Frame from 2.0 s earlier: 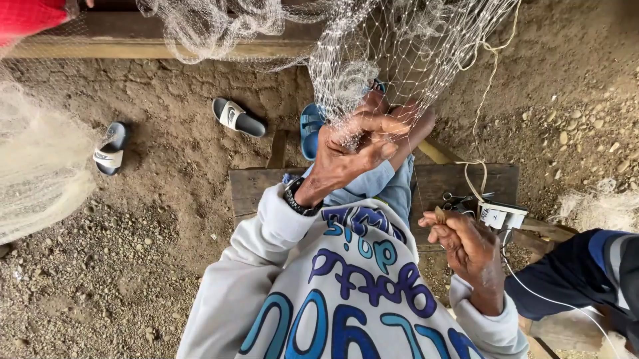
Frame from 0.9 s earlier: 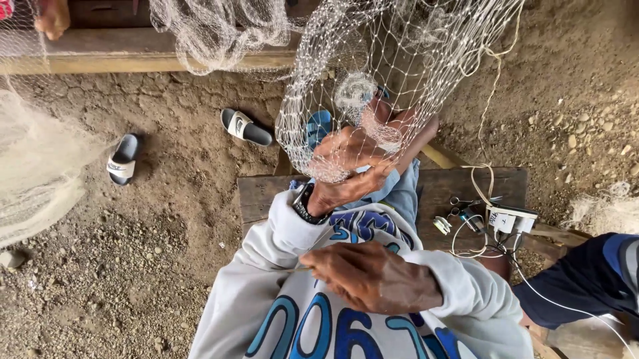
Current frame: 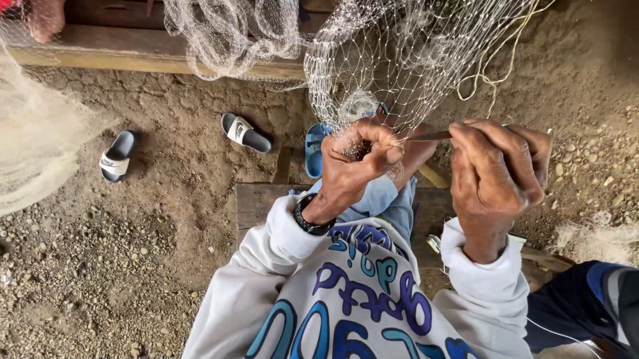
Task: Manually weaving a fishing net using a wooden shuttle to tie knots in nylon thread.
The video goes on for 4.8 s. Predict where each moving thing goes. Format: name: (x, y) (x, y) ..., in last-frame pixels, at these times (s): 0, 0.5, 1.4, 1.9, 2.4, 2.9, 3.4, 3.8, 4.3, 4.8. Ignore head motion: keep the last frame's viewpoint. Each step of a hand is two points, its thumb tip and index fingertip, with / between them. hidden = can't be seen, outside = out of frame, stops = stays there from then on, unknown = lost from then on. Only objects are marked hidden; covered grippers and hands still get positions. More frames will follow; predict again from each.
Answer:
white nylon fishing net: (384, 65) (377, 66) (395, 54) (416, 63) (402, 82) (400, 86) (397, 84) (400, 87) (393, 86) (383, 73)
wooden netting shuttle: (449, 134) (453, 128) (426, 201) (418, 207) (408, 208) (385, 201) (404, 202) (442, 218) hidden hidden
left hand: (398, 155)/(392, 146) (391, 155)/(386, 145) (367, 117)/(378, 114) (389, 134)/(382, 118) (407, 155)/(402, 136) (416, 152)/(412, 143) (413, 143)/(412, 139) (402, 145)/(376, 124) (382, 131)/(353, 151) (391, 149)/(392, 148)
right hand: (452, 127)/(463, 126) (452, 123)/(456, 124) (430, 213)/(444, 211) (413, 218)/(400, 215) (407, 219)/(398, 206) (388, 212)/(385, 200) (407, 217)/(403, 205) (447, 234)/(445, 218) (358, 252)/(343, 234) (527, 169)/(552, 140)

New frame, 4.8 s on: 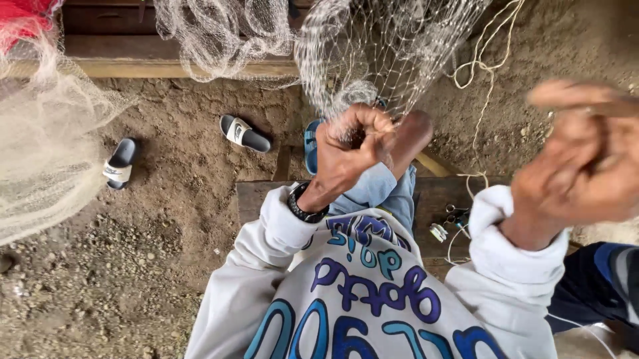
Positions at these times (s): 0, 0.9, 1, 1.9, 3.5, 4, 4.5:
white nylon fishing net: (374, 58) (383, 52) (390, 53) (372, 57) (381, 61) (370, 60) (364, 65)
wooden netting shuttle: hidden (434, 112) (411, 126) (411, 190) hidden hidden hidden
left hand: (387, 133)/(388, 133) (401, 135)/(394, 129) (400, 137)/(400, 128) (388, 119)/(392, 111) (398, 130)/(398, 127) (379, 124)/(378, 105) (379, 128)/(390, 126)
right hand: (523, 144)/(547, 111) (444, 106)/(448, 107) (419, 133)/(424, 122) (416, 211)/(409, 193) unknown

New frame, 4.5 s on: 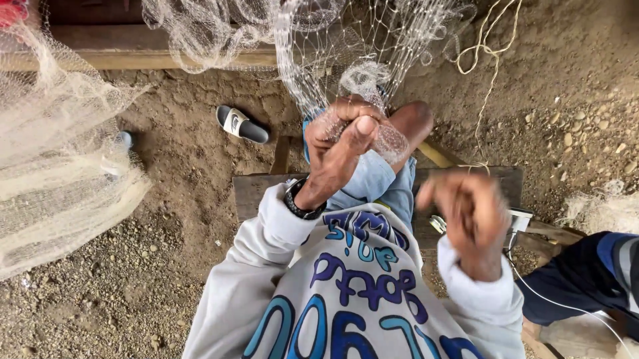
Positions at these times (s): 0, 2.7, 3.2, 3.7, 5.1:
white nylon fishing net: (351, 58) (360, 44) (378, 54) (362, 63) (377, 51)
left hand: (368, 125)/(381, 123) (366, 101)/(376, 97) (389, 138)/(389, 132) (365, 144)/(374, 141) (373, 133)/(397, 113)

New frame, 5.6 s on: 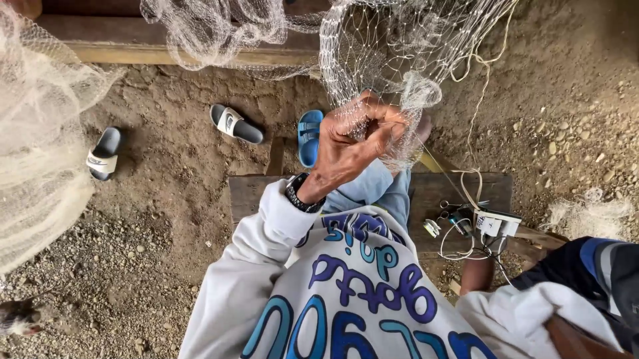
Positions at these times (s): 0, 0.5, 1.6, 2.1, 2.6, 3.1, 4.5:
white nylon fishing net: (389, 58) (331, 39) (346, 29) (346, 29) (351, 37) (377, 55) (387, 34)
wooden netting shuttle: (517, 201) (534, 124) (481, 10) (372, 143) (521, 229) (429, 213) (477, 126)
left hand: (406, 131)/(407, 120) (341, 97)/(344, 87) (341, 123)/(360, 120) (332, 118)/(348, 117) (336, 113)/(350, 115) (370, 126)/(382, 112) (390, 107)/(391, 108)

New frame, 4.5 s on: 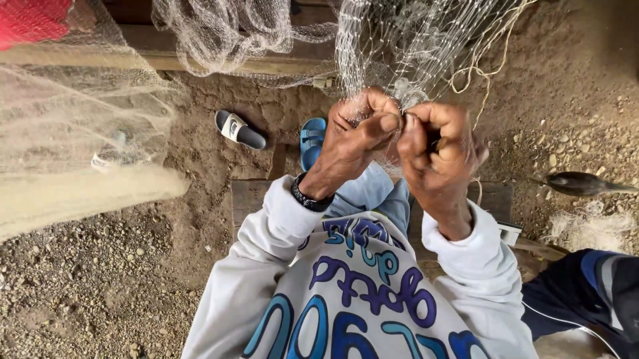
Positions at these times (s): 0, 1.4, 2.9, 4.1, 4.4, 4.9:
white nylon fishing net: (394, 52) (385, 80) (385, 70) (403, 60) (402, 55) (401, 62)
wooden netting shuttle: (479, 140) hidden hidden (453, 97) (541, 217) (521, 103)
left hand: (396, 120)/(397, 121) (374, 133)/(389, 121) (364, 150)/(369, 147) (411, 138)/(408, 129) (403, 120)/(406, 118) (407, 123)/(408, 131)
right hand: (409, 121)/(410, 119) (393, 226)/(386, 209) (300, 299)/(296, 238) (424, 142)/(449, 117) (547, 269)/(532, 230) (464, 126)/(477, 132)

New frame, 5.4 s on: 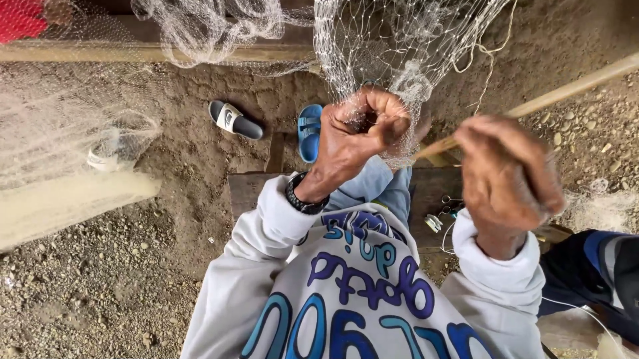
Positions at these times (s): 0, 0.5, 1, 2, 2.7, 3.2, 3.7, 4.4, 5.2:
white nylon fishing net: (384, 52) (384, 49) (398, 51) (389, 75) (369, 66) (368, 67) (382, 65) (388, 59) (364, 36)
wooden netting shuttle: (524, 110) (449, 156) (344, 231) (353, 203) (455, 219) hidden hidden (477, 117) (399, 237)
left hand: (398, 123)/(399, 121) (395, 112)/(398, 108) (387, 110)/(408, 104) (404, 138)/(407, 128) (349, 122)/(376, 115) (329, 127)/(371, 137) (332, 197)/(353, 187) (403, 153)/(395, 152) (381, 112)/(382, 107)
right hand: (463, 146)/(464, 136) (402, 204)/(402, 194) (353, 242)/(346, 239) (358, 213)/(353, 213) (453, 231)/(453, 216) (374, 289)/(346, 267) (306, 270)/(281, 232) (451, 115)/(458, 117) (429, 274)/(412, 264)

